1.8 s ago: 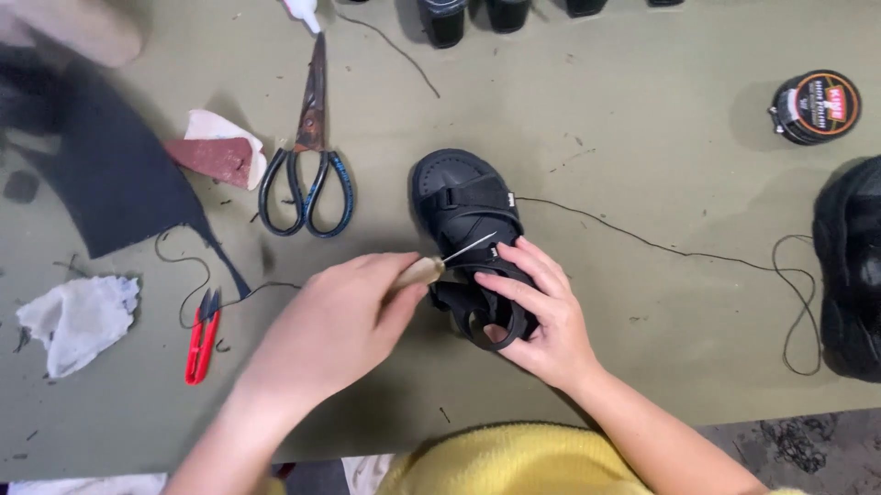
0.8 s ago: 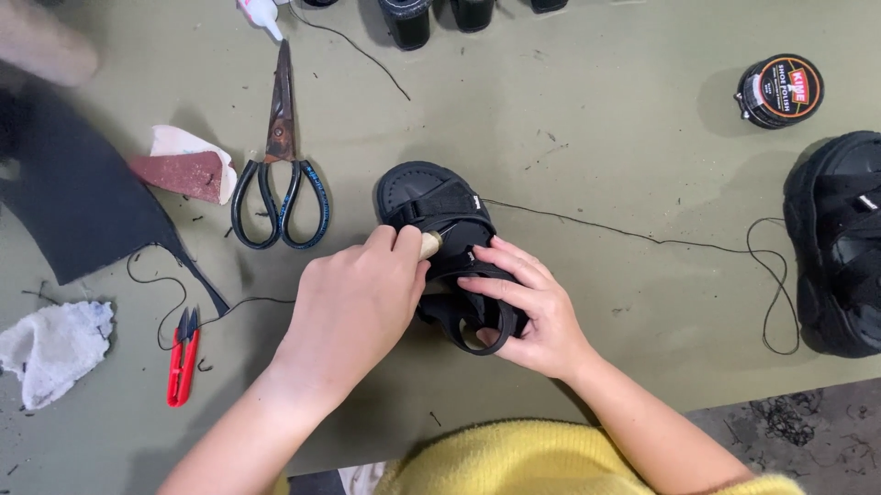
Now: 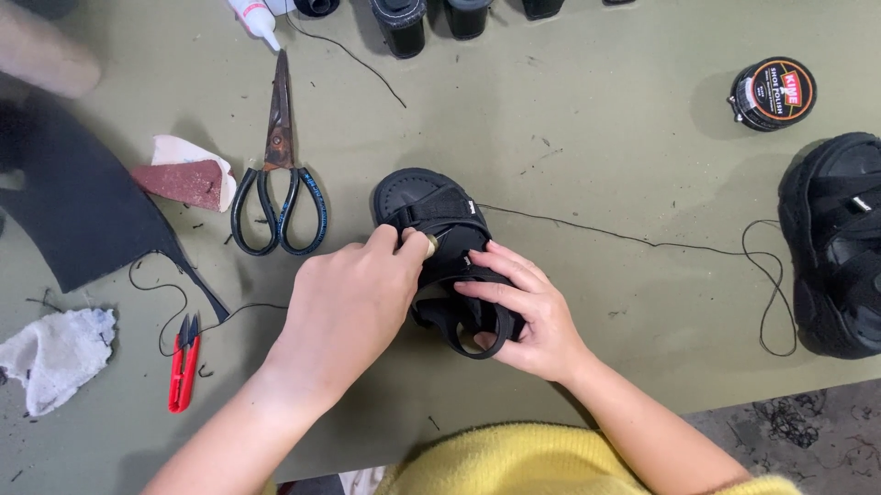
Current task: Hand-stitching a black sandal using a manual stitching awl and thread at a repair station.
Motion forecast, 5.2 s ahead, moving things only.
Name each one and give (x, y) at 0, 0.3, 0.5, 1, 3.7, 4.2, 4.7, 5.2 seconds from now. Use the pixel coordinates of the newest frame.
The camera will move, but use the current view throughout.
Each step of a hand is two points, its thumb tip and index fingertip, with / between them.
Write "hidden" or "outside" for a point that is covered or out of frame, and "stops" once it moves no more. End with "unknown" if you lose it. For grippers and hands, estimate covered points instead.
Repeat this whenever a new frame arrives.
black strap sandal: (443, 256) (442, 256) (442, 257) (437, 296) (430, 272) (429, 285) (424, 293) (416, 318)
wooden-handled stitching awl: (427, 245) (426, 246) (426, 248) (413, 297) hidden (414, 307) (385, 342) (376, 362)
left hand: (401, 247)/(396, 271) (403, 248)/(397, 271) (397, 251)/(395, 271) (409, 319)/(380, 323) unknown
right hand: (473, 332)/(462, 290) (473, 332)/(462, 290) (473, 331)/(461, 291) (468, 371)/(452, 339) (490, 294)/(472, 287) (491, 316)/(469, 306) (502, 334)/(464, 319) (476, 381)/(461, 322)

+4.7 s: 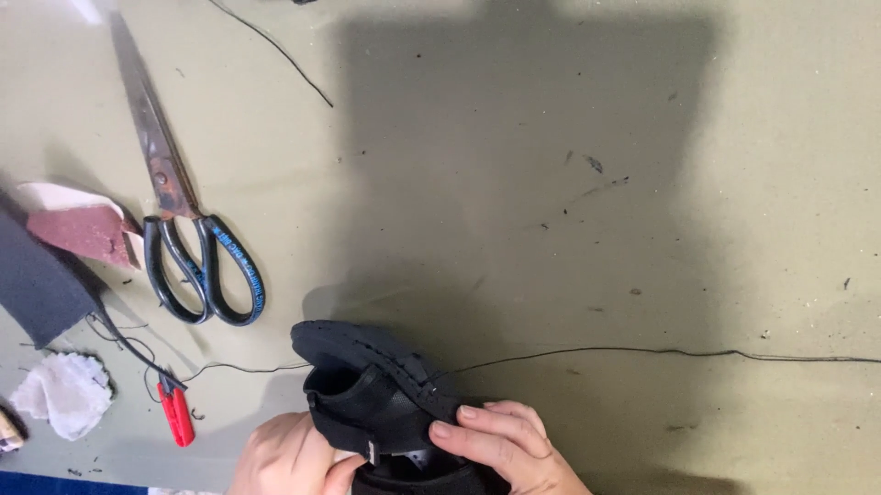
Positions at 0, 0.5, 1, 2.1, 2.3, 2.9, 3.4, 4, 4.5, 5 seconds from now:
wooden-handled stitching awl: (344, 455) (346, 453) (356, 476) (361, 475) (363, 475) (356, 464) (367, 455) (351, 442) (357, 435) (369, 435)
left hand: (348, 438)/(338, 440) (346, 459)/(360, 447) (367, 473)/(378, 473) (373, 478)/(368, 494) (370, 489)/(377, 478) (338, 446)/(361, 457) (376, 473)/(372, 457) (358, 467)/(318, 467) (363, 458)/(326, 450) (379, 454)/(326, 456)
right hand: outside/(442, 434) outside/(446, 419) (457, 485)/(454, 465) (468, 494)/(451, 447) outside/(458, 432) outside outside (506, 479)/outside (504, 481)/outside (463, 482)/outside

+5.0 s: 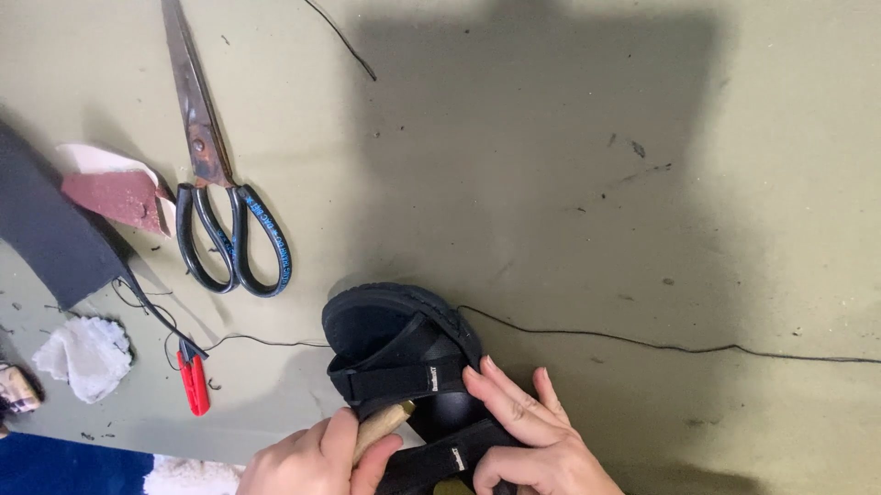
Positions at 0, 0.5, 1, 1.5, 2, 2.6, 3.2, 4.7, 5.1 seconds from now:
black strap sandal: (416, 389) (412, 382) (420, 387) (415, 417) (411, 418) (424, 427) (426, 413) (394, 468) (395, 466)
wooden-handled stitching awl: (385, 421) (394, 418) (401, 398) (403, 405) (397, 420) (368, 421) (383, 407) (357, 456) (359, 456)
long black thread: (668, 346) (668, 346) (668, 346) (668, 346) (668, 346) (668, 346) (699, 244) (648, 377) (634, 380)
left hand: (395, 440)/(343, 438) (408, 432)/(354, 414) (411, 430)/(364, 413) (392, 444)/(354, 455) (390, 437)/(348, 459) (373, 435)/(342, 424) (385, 428)/(351, 410) (335, 461)/(337, 491) (333, 461)/(342, 487)
right hand: (484, 471)/outside (479, 465)/(508, 494) (518, 473)/outside (511, 482)/outside (513, 490)/outside outside/(446, 433) (646, 461)/(615, 477) (441, 406)/(452, 409) (419, 426)/(429, 434)

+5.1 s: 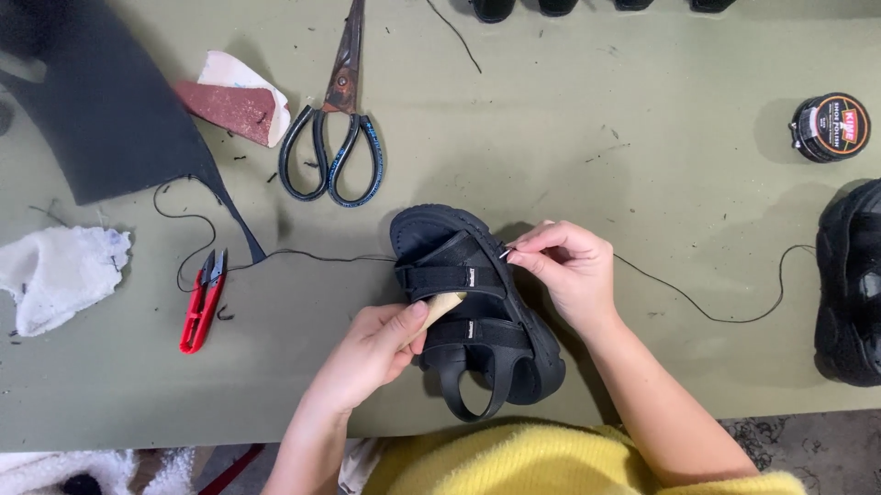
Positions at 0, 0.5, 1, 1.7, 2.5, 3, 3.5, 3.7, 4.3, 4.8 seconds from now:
black strap sandal: (476, 308) (472, 300) (499, 237) (503, 243) (497, 248) stops
wooden-handled stitching awl: (443, 305) (437, 304) (488, 249) (484, 257) (481, 260) (475, 270) (476, 272) (475, 280) (469, 276) (474, 283)
long black thread: (622, 260) (620, 264) (672, 288) (680, 289) stops
left hand: (424, 304)/(412, 351) (419, 301)/(424, 346) (471, 249)/(480, 293) (472, 262)/(467, 308) (494, 283)/(453, 296) (491, 291)/(447, 301) (468, 276)/(472, 317) (459, 275)/(469, 320) (480, 300)/(449, 311) (460, 289)/(471, 327)
right hand: (510, 256)/(522, 254) (514, 263)/(518, 244) (532, 228)/(553, 190) (527, 230)/(545, 206) (526, 239)/(542, 211) (531, 239)/(540, 209) stops

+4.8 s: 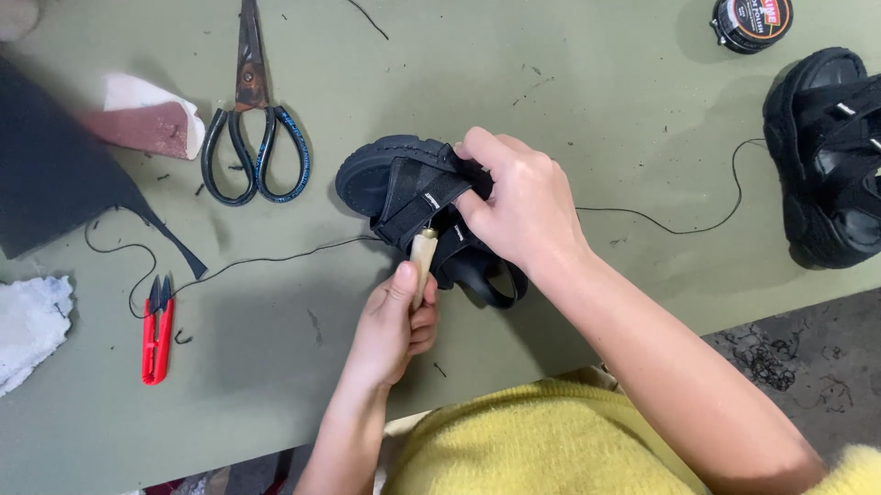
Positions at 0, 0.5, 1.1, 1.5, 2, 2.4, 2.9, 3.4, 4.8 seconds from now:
black strap sandal: (429, 210) (431, 214) (441, 219) (440, 220) (437, 224) (437, 223) (438, 225) (450, 208) (447, 206)
wooden-handled stitching awl: (423, 252) (422, 252) (422, 257) (421, 258) (420, 264) (416, 264) (419, 271) (419, 308) (422, 285)
left hand: (409, 259)/(431, 297) (426, 269)/(422, 299) (426, 277)/(429, 303) (429, 279)/(417, 306) (424, 283)/(425, 308) (427, 283)/(428, 307) (427, 296)/(415, 328) (423, 334)/(410, 370) (432, 311)/(411, 338)
right hand: (465, 191)/(461, 163) (468, 195)/(465, 159) (471, 207)/(487, 113) (471, 210)/(492, 108) (472, 211)/(490, 108) (470, 209)/(491, 107) (468, 205)/(494, 107) (463, 187)/(501, 91) (461, 188)/(490, 115)

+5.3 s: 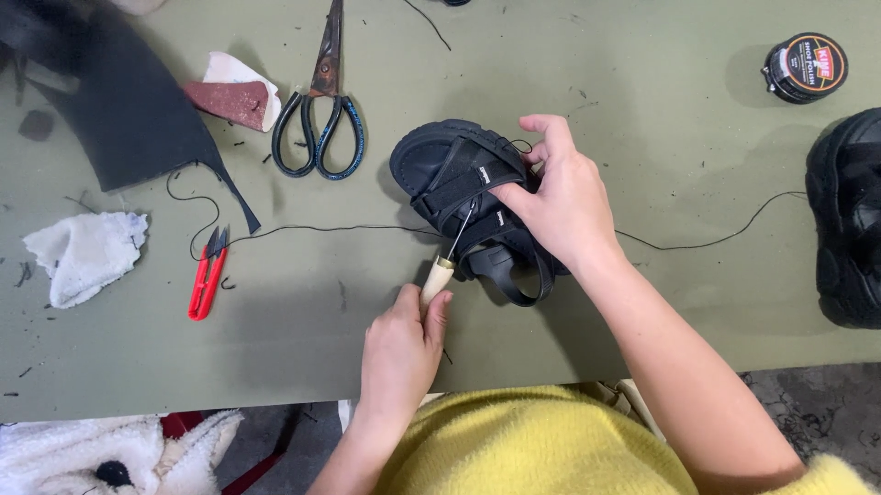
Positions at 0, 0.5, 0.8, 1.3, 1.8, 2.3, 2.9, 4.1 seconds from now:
wooden-handled stitching awl: (439, 272) (440, 267) (440, 265) (443, 272) (261, 311) (412, 281) (420, 283) hidden
long black thread: (681, 247) (681, 247) (681, 247) (681, 247) (681, 247) (681, 247) (681, 247) (336, 321)
left hand: (445, 297)/(422, 319) (444, 285)/(429, 314) (443, 283)/(428, 313) (443, 289)/(428, 315) (276, 334)/(325, 341) (414, 298)/(390, 326) (421, 301)/(398, 329) (78, 371)/(106, 389)
right hand: (494, 188)/(525, 129) (497, 194)/(509, 136) (498, 197)/(502, 140) (497, 196)/(503, 140) (499, 191)/(508, 138) (497, 193)/(502, 140) stops

